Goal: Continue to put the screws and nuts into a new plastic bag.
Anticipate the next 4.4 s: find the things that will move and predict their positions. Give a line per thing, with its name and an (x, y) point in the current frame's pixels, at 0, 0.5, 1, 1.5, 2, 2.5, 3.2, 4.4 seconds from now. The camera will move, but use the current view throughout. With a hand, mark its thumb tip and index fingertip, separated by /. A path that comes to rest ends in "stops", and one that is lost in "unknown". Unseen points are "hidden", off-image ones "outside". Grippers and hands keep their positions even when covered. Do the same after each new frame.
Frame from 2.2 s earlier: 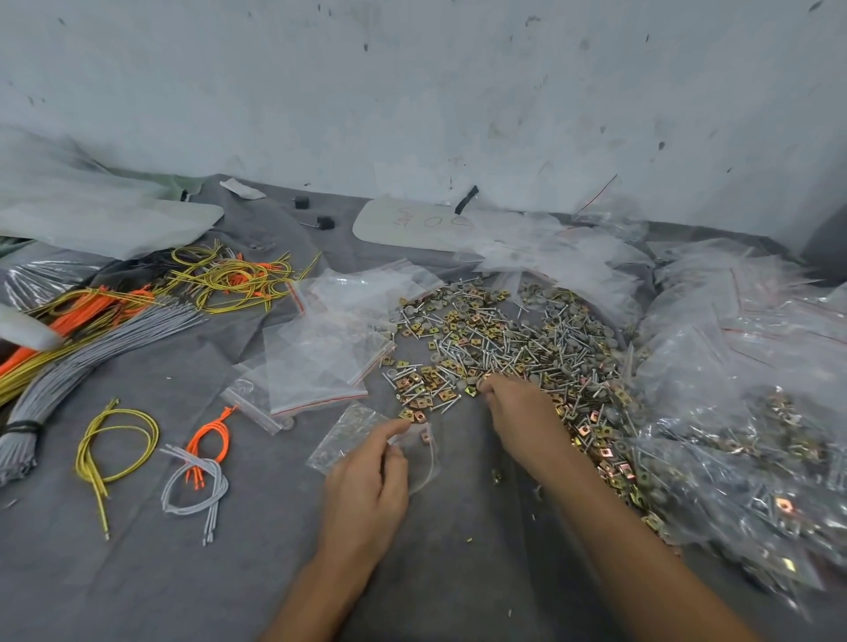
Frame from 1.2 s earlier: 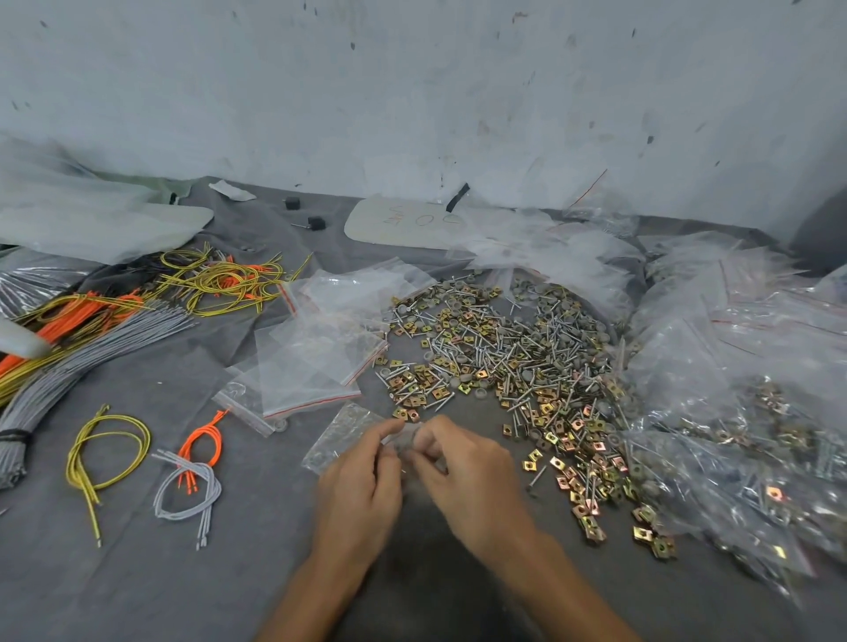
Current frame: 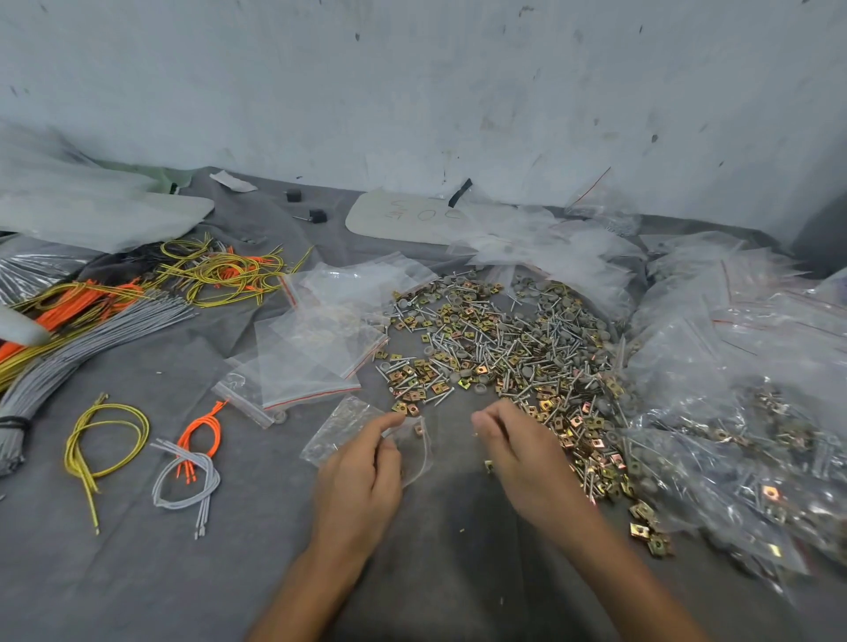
right hand: (477, 416)/(485, 442) (425, 466)/(412, 449) (486, 465)/(473, 456) (457, 458)/(453, 453) (415, 445)/(407, 429) (482, 459)/(475, 453) (472, 397)/(464, 376) (463, 406)/(459, 410)

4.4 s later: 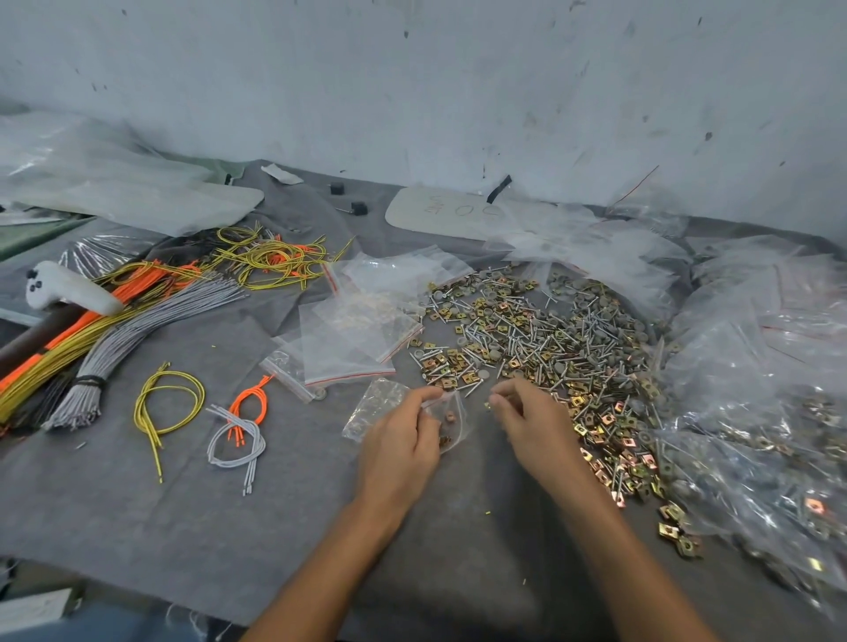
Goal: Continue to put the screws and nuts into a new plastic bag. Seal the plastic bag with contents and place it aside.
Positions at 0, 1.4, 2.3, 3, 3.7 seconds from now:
small clear zip bag with screws and nuts: (401, 414) (403, 407) (478, 362) (499, 367) (501, 399)
left hand: (426, 412)/(442, 389) (435, 418)/(440, 387) (425, 325)/(421, 310) (475, 325)/(472, 321) (491, 343)/(496, 345)
right hand: (494, 395)/(490, 399) (444, 409)/(444, 384) (506, 295)/(494, 324) (544, 293)/(526, 326) (502, 343)/(506, 346)

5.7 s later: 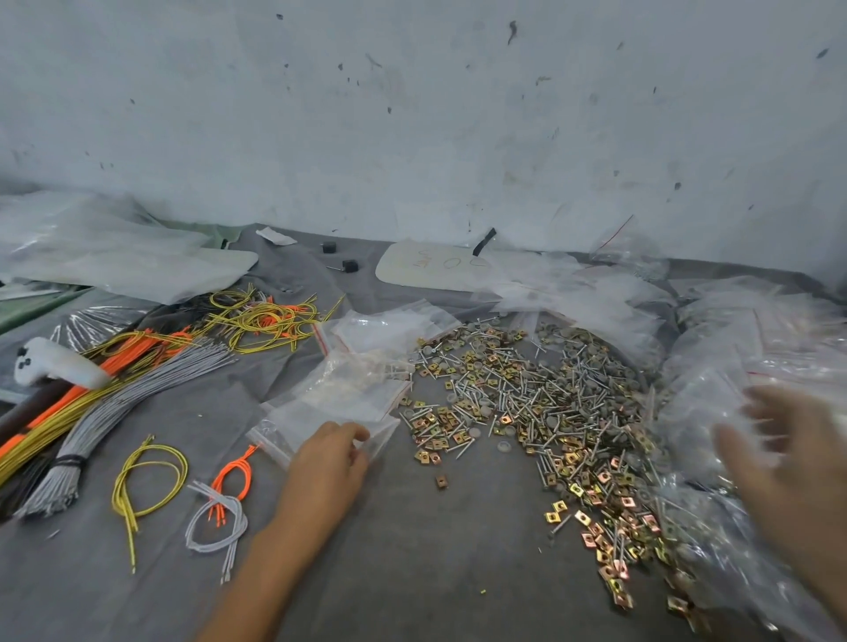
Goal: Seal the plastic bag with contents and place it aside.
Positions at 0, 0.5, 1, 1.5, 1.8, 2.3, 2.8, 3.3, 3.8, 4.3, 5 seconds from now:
clear zip bag with red strip: hidden (370, 465) (386, 455) (356, 467) (334, 468) (346, 486) (358, 489) stops

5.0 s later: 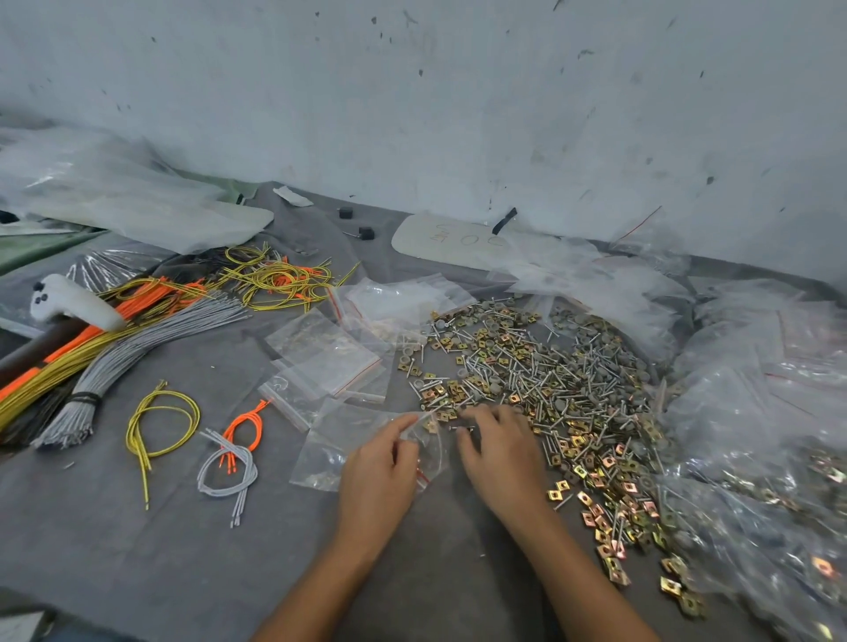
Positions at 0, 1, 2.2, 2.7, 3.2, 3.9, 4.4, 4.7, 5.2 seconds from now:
right hand: (461, 431)/(466, 420) (477, 417)/(476, 428) (465, 424)/(468, 428) (427, 468)/(434, 466) (461, 419)/(465, 422) (437, 453)/(446, 454) (447, 426)/(454, 422) (456, 426)/(455, 430) (428, 466)/(423, 463)

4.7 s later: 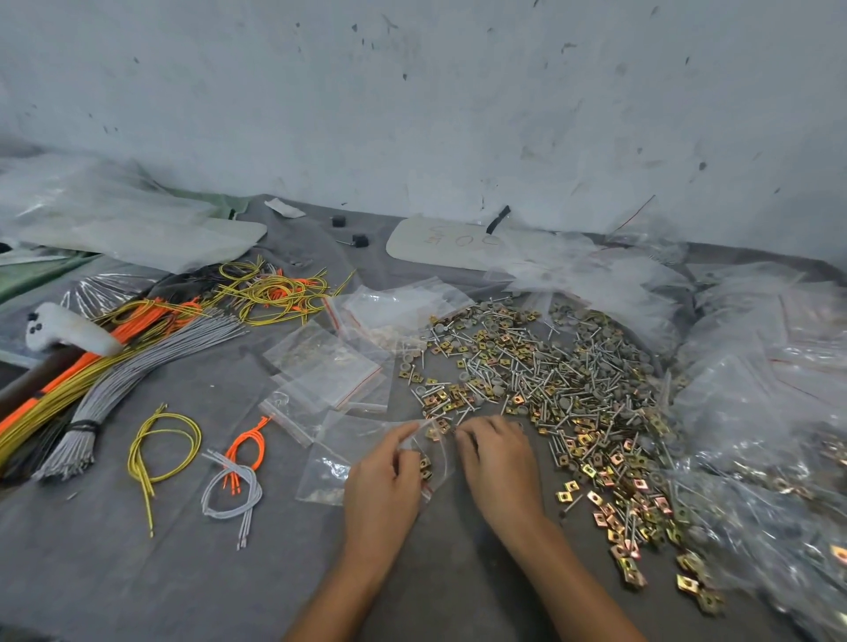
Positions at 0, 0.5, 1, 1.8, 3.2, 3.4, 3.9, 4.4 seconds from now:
silver screw: hidden (487, 433) (470, 449) (474, 454) hidden hidden hidden hidden
right hand: (461, 432)/(460, 436) (434, 475)/(429, 472) (483, 441)/(480, 439) (495, 452)/(490, 454) (446, 427)/(456, 424) (470, 417)/(458, 409) (478, 419)/(483, 431) (435, 469)/(426, 460)

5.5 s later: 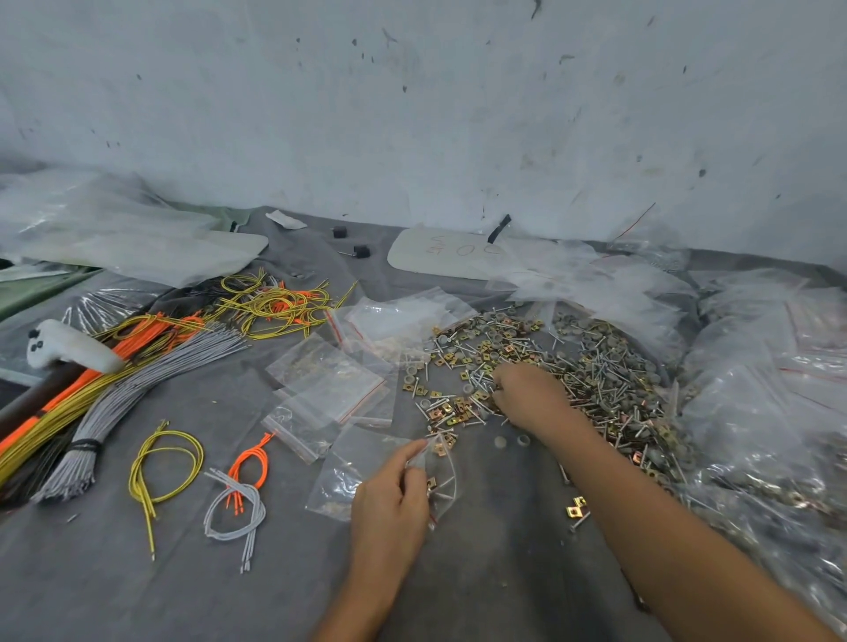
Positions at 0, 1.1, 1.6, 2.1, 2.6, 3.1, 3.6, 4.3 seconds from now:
right hand: (501, 387)/(502, 387) (496, 392)/(495, 397) (508, 422)/(510, 413) (445, 477)/(436, 466) (429, 461)/(426, 470) (469, 373)/(479, 385) (470, 386)/(467, 396) (487, 372)/(475, 377)

